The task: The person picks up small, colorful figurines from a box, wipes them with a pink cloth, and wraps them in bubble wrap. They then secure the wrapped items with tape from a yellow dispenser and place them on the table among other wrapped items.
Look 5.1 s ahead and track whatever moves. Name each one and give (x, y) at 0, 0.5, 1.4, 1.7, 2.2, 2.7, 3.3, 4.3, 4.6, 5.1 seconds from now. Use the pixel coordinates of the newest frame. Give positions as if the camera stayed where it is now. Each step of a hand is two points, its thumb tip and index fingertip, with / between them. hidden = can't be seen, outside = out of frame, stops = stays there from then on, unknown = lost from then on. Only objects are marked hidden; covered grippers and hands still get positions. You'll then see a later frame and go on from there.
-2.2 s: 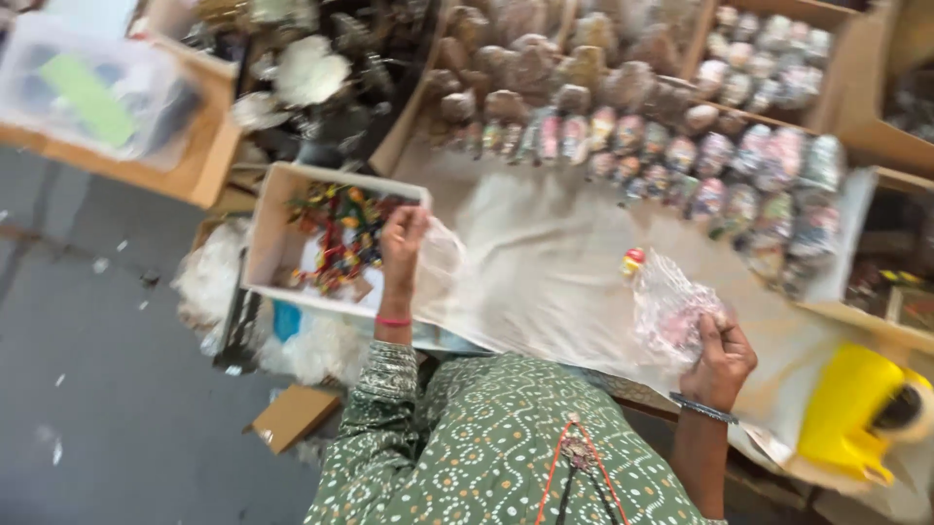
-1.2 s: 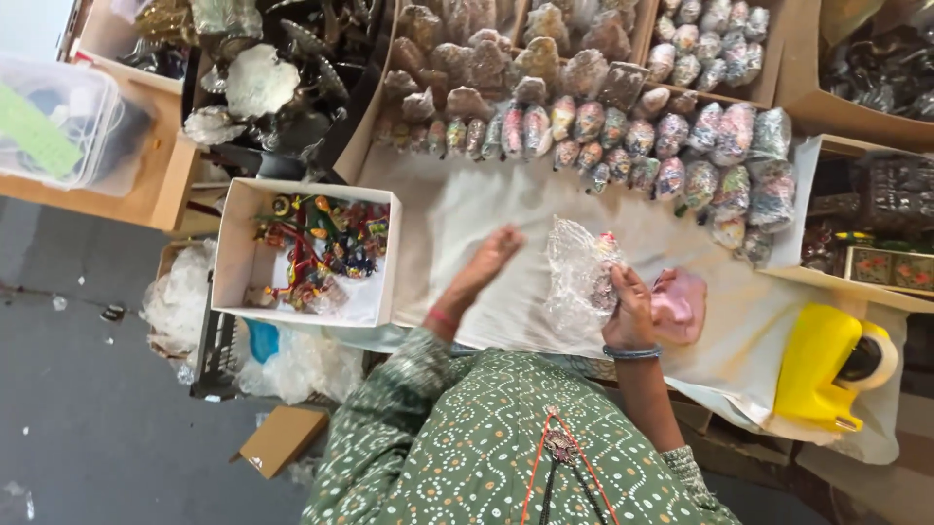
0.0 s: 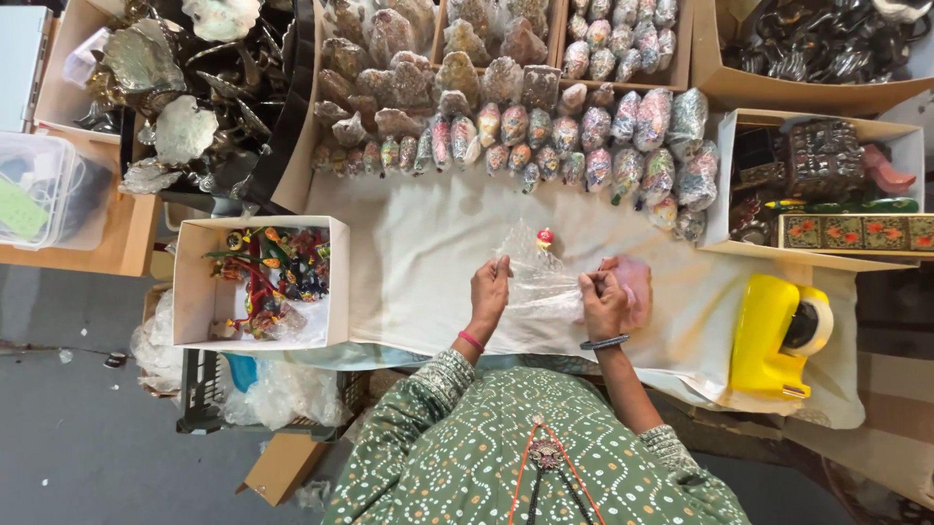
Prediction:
small red and yellow figurine: (544, 239) (544, 239) (541, 243) (542, 238) (536, 250) (537, 256) (526, 259) (523, 275) (528, 275) (532, 255)
clear bubble wrap sheet: (541, 277) (555, 245) (548, 237) (546, 239) (542, 239) (528, 246) (527, 245) (540, 255) (546, 262) (534, 247)
left hand: (507, 256)/(510, 276) (519, 225)/(528, 243) (521, 224)/(522, 235) (514, 231)/(502, 223) (536, 268)/(534, 250) (500, 248)/(493, 243) (528, 257)/(538, 254) (522, 241)/(529, 207) (531, 250)/(543, 238) (525, 256)/(529, 244)
right hand: (583, 274)/(585, 277) (589, 258)/(607, 242) (557, 249)/(554, 231) (548, 255)/(547, 229) (551, 261)/(536, 237) (549, 265)/(535, 241) (544, 265)/(536, 232) (547, 274)/(533, 246) (552, 277)/(540, 246) (546, 267)/(551, 237)

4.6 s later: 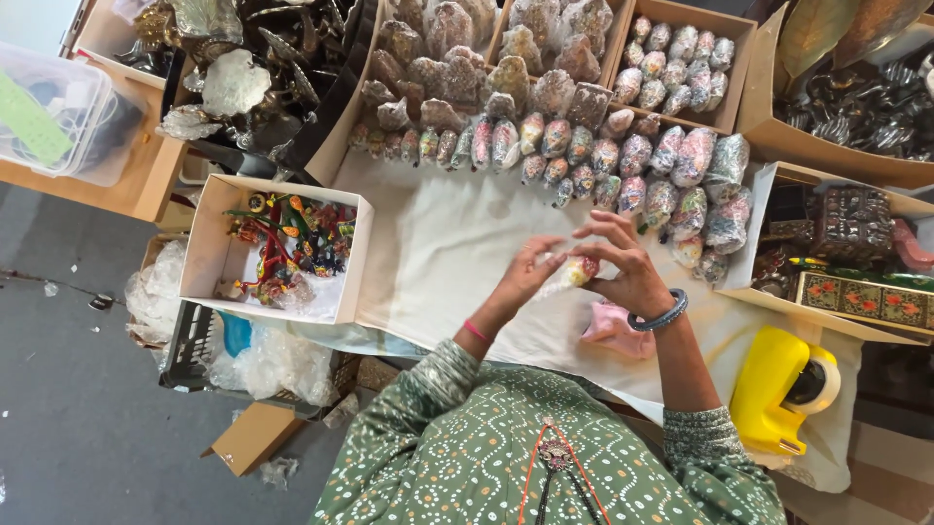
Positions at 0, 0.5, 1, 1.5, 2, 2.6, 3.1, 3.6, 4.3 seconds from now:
small red and yellow figurine: (581, 270) (575, 256) (588, 265) (560, 248) (566, 253) (564, 248) (556, 245) (566, 253) (584, 255)
clear bubble wrap sheet: (572, 271) (560, 255) (587, 284) (574, 255) (574, 270) (568, 270) (555, 262) (557, 270) (581, 268)
left hand: (558, 258)/(571, 248) (551, 262)/(556, 252) (572, 284)/(596, 251) (558, 261)/(558, 245) (564, 263)/(565, 252) (561, 262)/(562, 252) (549, 254)/(554, 246) (551, 257)/(571, 241) (573, 279)/(577, 244)
right hand: (577, 287)/(572, 254) (569, 277)/(578, 249) (607, 281)/(572, 271) (628, 254)/(627, 231) (608, 274)/(591, 256) (585, 262)/(594, 253) (580, 276)/(575, 257) (561, 278)/(588, 246) (588, 281)/(593, 238)

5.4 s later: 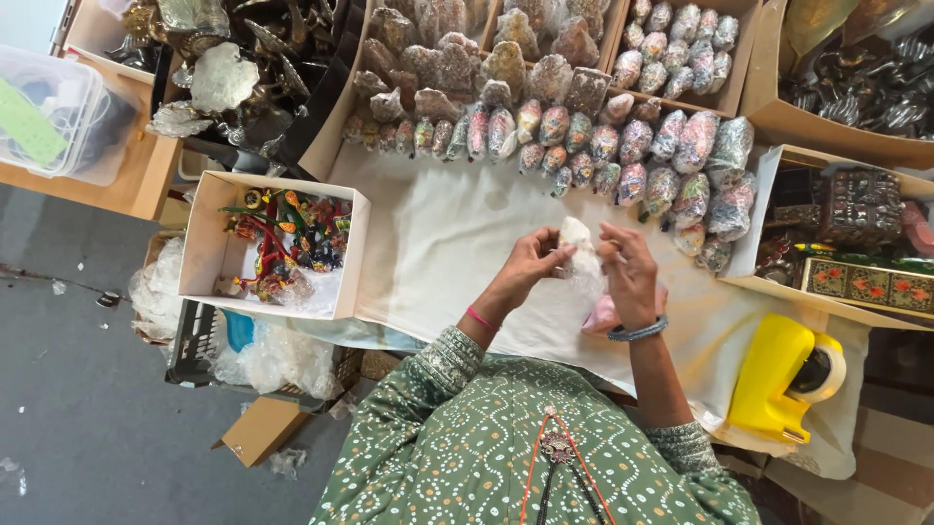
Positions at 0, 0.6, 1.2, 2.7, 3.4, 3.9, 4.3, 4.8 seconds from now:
small red and yellow figurine: (575, 238) (563, 239) (557, 237) (552, 237) (552, 235) (552, 236) (551, 234) (541, 233)
clear bubble wrap sheet: (579, 251) (566, 242) (570, 250) (557, 246) (561, 252) (559, 243) (558, 240) (551, 237)
left hand: (570, 251)/(576, 235) (568, 252)/(569, 239) (552, 242)/(561, 231) (553, 244)/(557, 229) (556, 244)/(562, 236) (557, 244)/(559, 231) (561, 243)/(559, 228) (543, 236)/(543, 227)
right hand: (601, 249)/(604, 224) (578, 255)/(584, 251) (603, 258)/(599, 246) (574, 259)/(575, 244) (592, 262)/(592, 240) (574, 266)/(575, 258) (572, 266)/(574, 258) (544, 270)/(556, 248)

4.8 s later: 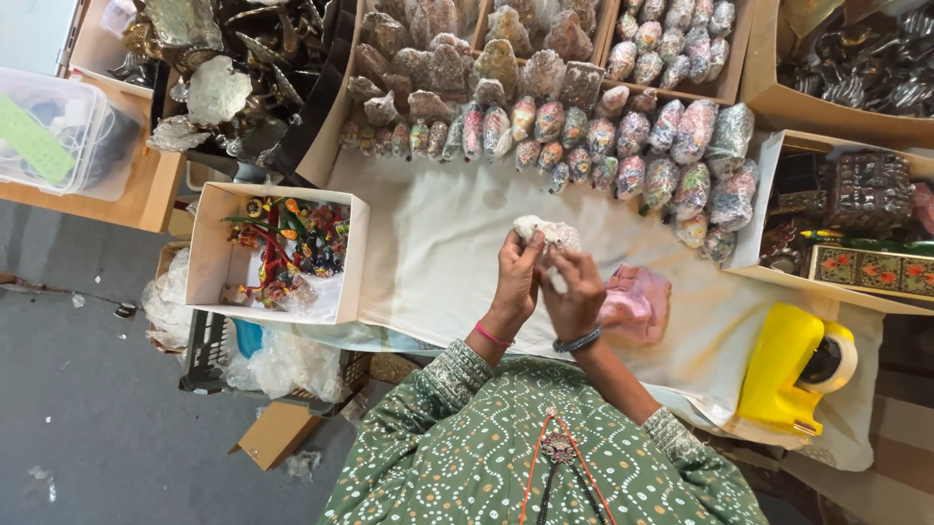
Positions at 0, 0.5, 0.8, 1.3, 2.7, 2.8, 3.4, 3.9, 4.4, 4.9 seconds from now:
small red and yellow figurine: (537, 230) (544, 232) (549, 231) (554, 235) (540, 226) (546, 229) (546, 240) (544, 241) (553, 252) (565, 243)
clear bubble wrap sheet: (547, 235) (561, 241) (559, 240) (563, 238) (545, 228) (550, 232) (548, 240) (546, 241) (553, 252) (565, 243)
left hand: (540, 233)/(540, 225) (538, 234)/(543, 224) (549, 239)/(557, 225) (563, 244)/(557, 228) (545, 234)/(545, 220) (547, 237)/(550, 225) (564, 253)/(558, 233) (543, 234)/(553, 232) (557, 251)/(562, 246) (556, 254)/(559, 231)
right hand: (541, 268)/(551, 245) (550, 250)/(589, 221) (562, 255)/(575, 248) (582, 247)/(593, 243) (582, 255)/(578, 239) (581, 253)/(583, 241) (567, 254)/(571, 231) (590, 257)/(576, 217) (569, 262)/(568, 239) (584, 250)/(579, 233)

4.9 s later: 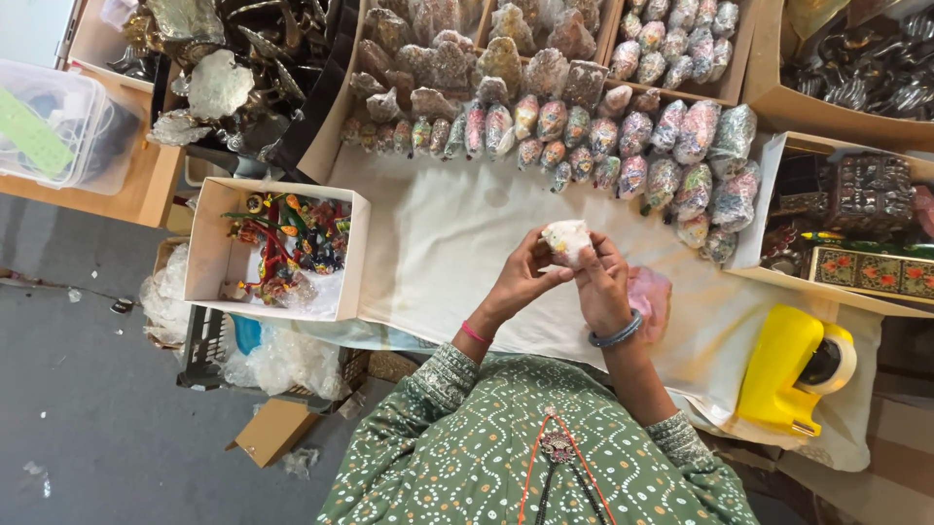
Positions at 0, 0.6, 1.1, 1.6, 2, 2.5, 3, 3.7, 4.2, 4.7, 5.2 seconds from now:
small red and yellow figurine: (566, 242) (556, 246) (567, 246) (564, 242) (575, 243) (578, 251) (579, 248) (597, 266) (589, 262) (587, 262) (586, 274)
clear bubble wrap sheet: (566, 242) (556, 246) (567, 246) (564, 242) (575, 243) (578, 251) (579, 248) (597, 266) (589, 262) (587, 262) (586, 274)
strip of clear tape: hidden hidden hidden hidden (821, 398) (822, 403) (812, 431) (679, 339) (597, 278) (589, 269) (589, 276)
left hand: (557, 253)/(560, 230) (560, 257)/(554, 232) (578, 271)/(570, 244) (566, 253)/(570, 238) (573, 249)/(579, 236) (579, 256)/(585, 245) (579, 255)/(585, 244) (594, 272)/(598, 249) (585, 268)/(589, 251) (589, 270)/(592, 254) (592, 294)/(600, 260)
right hand: (585, 249)/(580, 232) (578, 258)/(573, 241) (581, 249)/(579, 239) (637, 302)/(647, 279) (832, 407)/(827, 404) (822, 410)/(821, 409) (812, 435)/(806, 439) (683, 346)/(685, 344) (603, 290)/(607, 285) stops

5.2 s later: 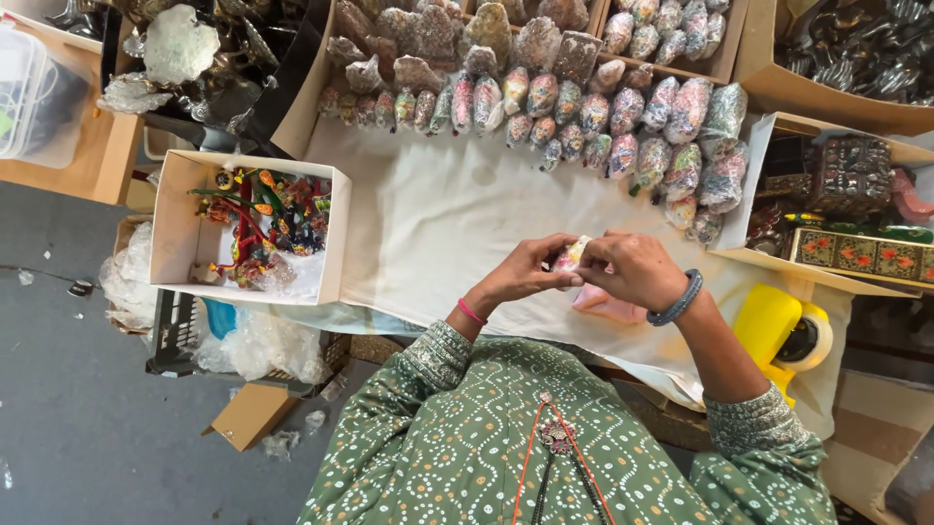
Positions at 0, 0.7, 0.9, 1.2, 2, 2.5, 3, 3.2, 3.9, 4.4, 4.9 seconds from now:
small red and yellow figurine: (572, 258) (572, 267) (558, 256) (563, 266) (560, 259) (557, 264) (557, 267) (555, 271) (568, 245) (572, 255) (565, 247)
clear bubble wrap sheet: (572, 258) (572, 267) (558, 256) (563, 266) (560, 259) (557, 264) (557, 267) (555, 271) (568, 245) (572, 255) (565, 247)
left hand: (578, 278)/(586, 243) (569, 272)/(586, 247) (550, 253)/(573, 237) (557, 249)/(581, 223) (551, 246)/(561, 213) (558, 252)/(571, 218) (557, 258)/(566, 215) (559, 257)/(571, 217) (559, 247)/(574, 232) (559, 256)/(574, 236) (555, 247)/(571, 234)
right hand: (584, 275)/(589, 264) (590, 252)/(611, 234) (636, 230)/(637, 221) (588, 251)/(582, 217) (571, 262)/(563, 228) (565, 265)/(557, 237) (576, 253)/(563, 239) (575, 253)/(565, 251) (580, 243)/(576, 235) (575, 258)/(576, 236) (578, 245)/(578, 219)

